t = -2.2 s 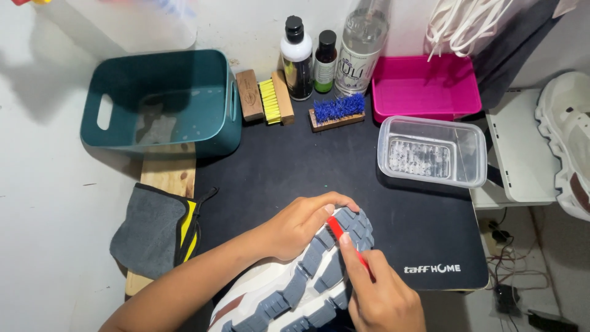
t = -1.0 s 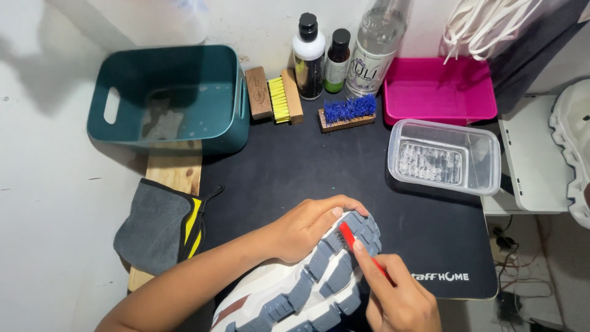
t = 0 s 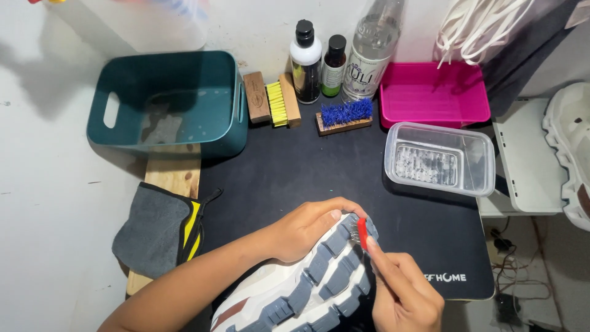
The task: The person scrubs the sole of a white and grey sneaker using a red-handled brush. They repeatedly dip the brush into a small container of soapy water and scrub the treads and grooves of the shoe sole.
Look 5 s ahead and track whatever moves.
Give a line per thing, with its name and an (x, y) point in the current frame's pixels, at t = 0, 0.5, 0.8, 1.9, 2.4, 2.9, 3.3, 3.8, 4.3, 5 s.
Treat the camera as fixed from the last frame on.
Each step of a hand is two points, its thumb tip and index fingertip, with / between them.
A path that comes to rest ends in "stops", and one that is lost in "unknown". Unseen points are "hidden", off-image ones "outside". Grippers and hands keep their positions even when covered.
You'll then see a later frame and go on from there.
white and grey sneaker: (295, 288) (307, 289) (315, 296) (292, 289) (289, 284) (293, 293) (286, 310) (274, 312) (272, 269) (292, 246)
red-handled brush: (380, 261) (381, 280) (385, 281) (353, 271) (353, 267) (363, 276) (371, 284) (398, 295) (429, 277) (446, 167)
left hand: (341, 210)/(365, 218) (346, 219)/(370, 220) (318, 265)/(327, 215) (301, 274)/(316, 231) (301, 278)/(316, 230) (297, 297)/(302, 242) outside/(249, 301) outside/(217, 311) (209, 316)/(221, 256) (313, 278)/(304, 231)
right hand: (375, 260)/(370, 242) (372, 274)/(372, 256) (379, 279)/(379, 258) (349, 263)/(341, 239) (340, 261)/(340, 228) (334, 275)/(350, 242) (348, 279)/(357, 257) (381, 297)/(384, 265) (431, 290)/(427, 266) (451, 168)/(428, 160)

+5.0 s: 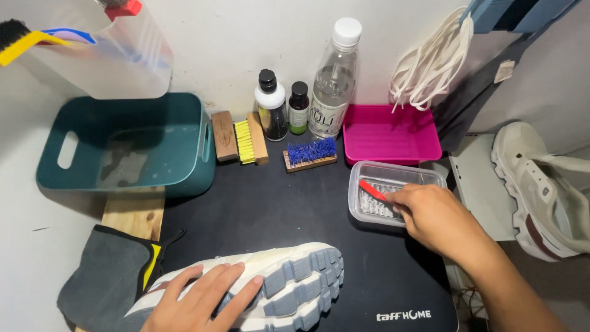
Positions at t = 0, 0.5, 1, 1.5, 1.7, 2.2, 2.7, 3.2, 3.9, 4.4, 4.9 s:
white and grey sneaker: (244, 295) (243, 297) (239, 310) (229, 325) (231, 319) stops
red-handled brush: (398, 205) (403, 197) (421, 214) (430, 254) (416, 281) (377, 282) (377, 279) (377, 288) (366, 295) (378, 281) (383, 279)
left hand: (265, 329)/(258, 277) outside/(257, 271) outside/(264, 272) outside/(251, 281) outside/(255, 268) outside/(253, 270) outside/(255, 270) outside/(254, 270) outside/(253, 269) outside/(256, 271) outside/(256, 275)
right hand: (402, 206)/(382, 197) (421, 210)/(395, 192) (419, 217)/(419, 213) (421, 244)/(431, 263) (396, 257)/(426, 299) (357, 269)/(374, 296) (356, 264)/(374, 293) (356, 272)/(376, 303) (342, 280)/(362, 310) (356, 264)/(372, 296) (360, 262)/(376, 292)

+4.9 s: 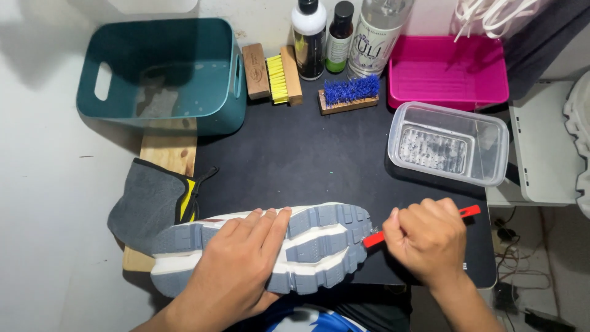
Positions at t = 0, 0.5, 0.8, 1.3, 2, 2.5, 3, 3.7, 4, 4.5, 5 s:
white and grey sneaker: (263, 251) (263, 260) (262, 259) (260, 258) (261, 259) (259, 259) (260, 260) (262, 258) (262, 258) (265, 260) (266, 263)
red-handled brush: (422, 226) (419, 243) (428, 235) (401, 234) (410, 230) (402, 229) (408, 250) (412, 269) (394, 271) (388, 290) (389, 306)
left hand: (272, 297)/(287, 212) (280, 298)/(288, 222) (280, 299)/(288, 222) (281, 299)/(287, 219) (284, 294)/(287, 221) (286, 296)/(286, 220) (283, 298)/(286, 220) (293, 293)/(289, 218) (293, 296)/(289, 218) (299, 293)/(292, 220) (293, 296)/(292, 223)
right hand: (398, 208)/(412, 239) (399, 224)/(411, 259) (407, 215)/(419, 248) (378, 211)/(394, 247) (391, 203)/(404, 241) (384, 203)/(395, 238) (390, 219)/(395, 251) (409, 244)/(420, 271) (408, 285)/(385, 231) (402, 307)/(383, 254) (406, 331)/(385, 270)

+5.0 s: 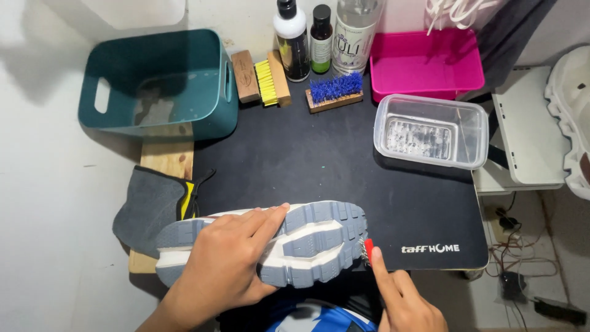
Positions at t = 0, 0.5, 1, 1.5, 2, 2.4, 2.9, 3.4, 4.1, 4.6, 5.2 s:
red-handled brush: (385, 281) (388, 280) (392, 292) (387, 295) (395, 287) (386, 301) (390, 294) (354, 284) (352, 290) (339, 259) (347, 285)
left hand: (292, 276)/(285, 207) (287, 278)/(283, 207) (292, 278)/(282, 207) (294, 279)/(282, 208) (293, 282)/(281, 209) (290, 280)/(281, 208) (290, 279)/(281, 208) (287, 272)/(280, 204) (279, 284)/(282, 208) stops
right hand: (404, 304)/(379, 248) (408, 306)/(378, 245) (428, 317)/(378, 255) (426, 305)/(374, 260) (423, 304)/(384, 255) (401, 323)/(369, 275) (416, 306)/(372, 273) (383, 302)/(337, 253) (370, 320)/(340, 259) (355, 282)/(329, 230) (365, 311)/(339, 253)

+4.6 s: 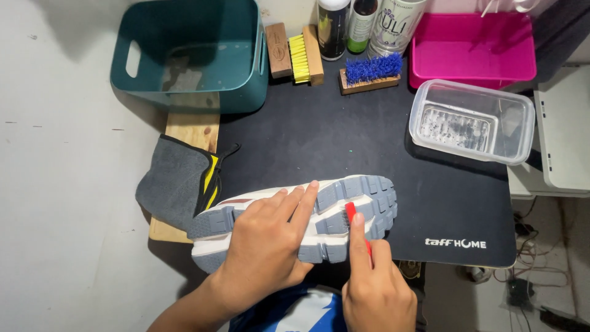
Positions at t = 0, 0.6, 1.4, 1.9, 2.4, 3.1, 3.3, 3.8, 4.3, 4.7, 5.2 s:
white and grey sneaker: (295, 223) (296, 225) (295, 224) (295, 225) (297, 223) (308, 206) (308, 206) (293, 225) (292, 222) stops
red-handled brush: (367, 245) (374, 272) (367, 256) (369, 252) (388, 240) (426, 231) (431, 218) (400, 205) (398, 190) (389, 206) (409, 207)
left hand: (304, 263)/(314, 185) (302, 263)/(316, 187) (304, 263)/(314, 185) (301, 261)/(313, 184) (302, 258)/(314, 183) (336, 238)/(320, 171) (340, 241)/(323, 172) (289, 268)/(322, 189) (292, 257)/(322, 186) (313, 255)/(322, 184) (295, 265)/(327, 192)
right hand: (380, 270)/(360, 216) (389, 300)/(368, 239) (380, 280)/(364, 224) (379, 281)/(365, 221) (396, 239)/(382, 211) (408, 222)/(406, 210) (414, 226)/(387, 214) (353, 217)/(372, 231) (350, 208)/(373, 216) (339, 227)/(362, 225) (364, 225)/(384, 224)

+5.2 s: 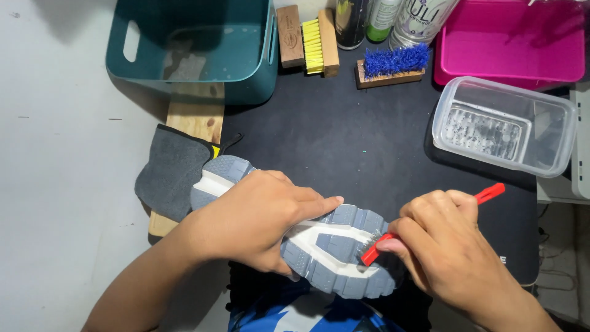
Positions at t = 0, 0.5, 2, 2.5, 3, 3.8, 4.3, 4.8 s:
red-handled brush: (431, 225) (421, 223) (403, 228) (425, 209) (399, 242) (422, 211) (398, 239) (431, 205)
right hand: (380, 242)/(401, 240) (371, 242)/(382, 238) (363, 254)/(365, 247) (375, 223)/(388, 223) (358, 260)/(369, 265) (373, 225)/(386, 230) (357, 268)/(368, 264) (379, 217)/(392, 219)

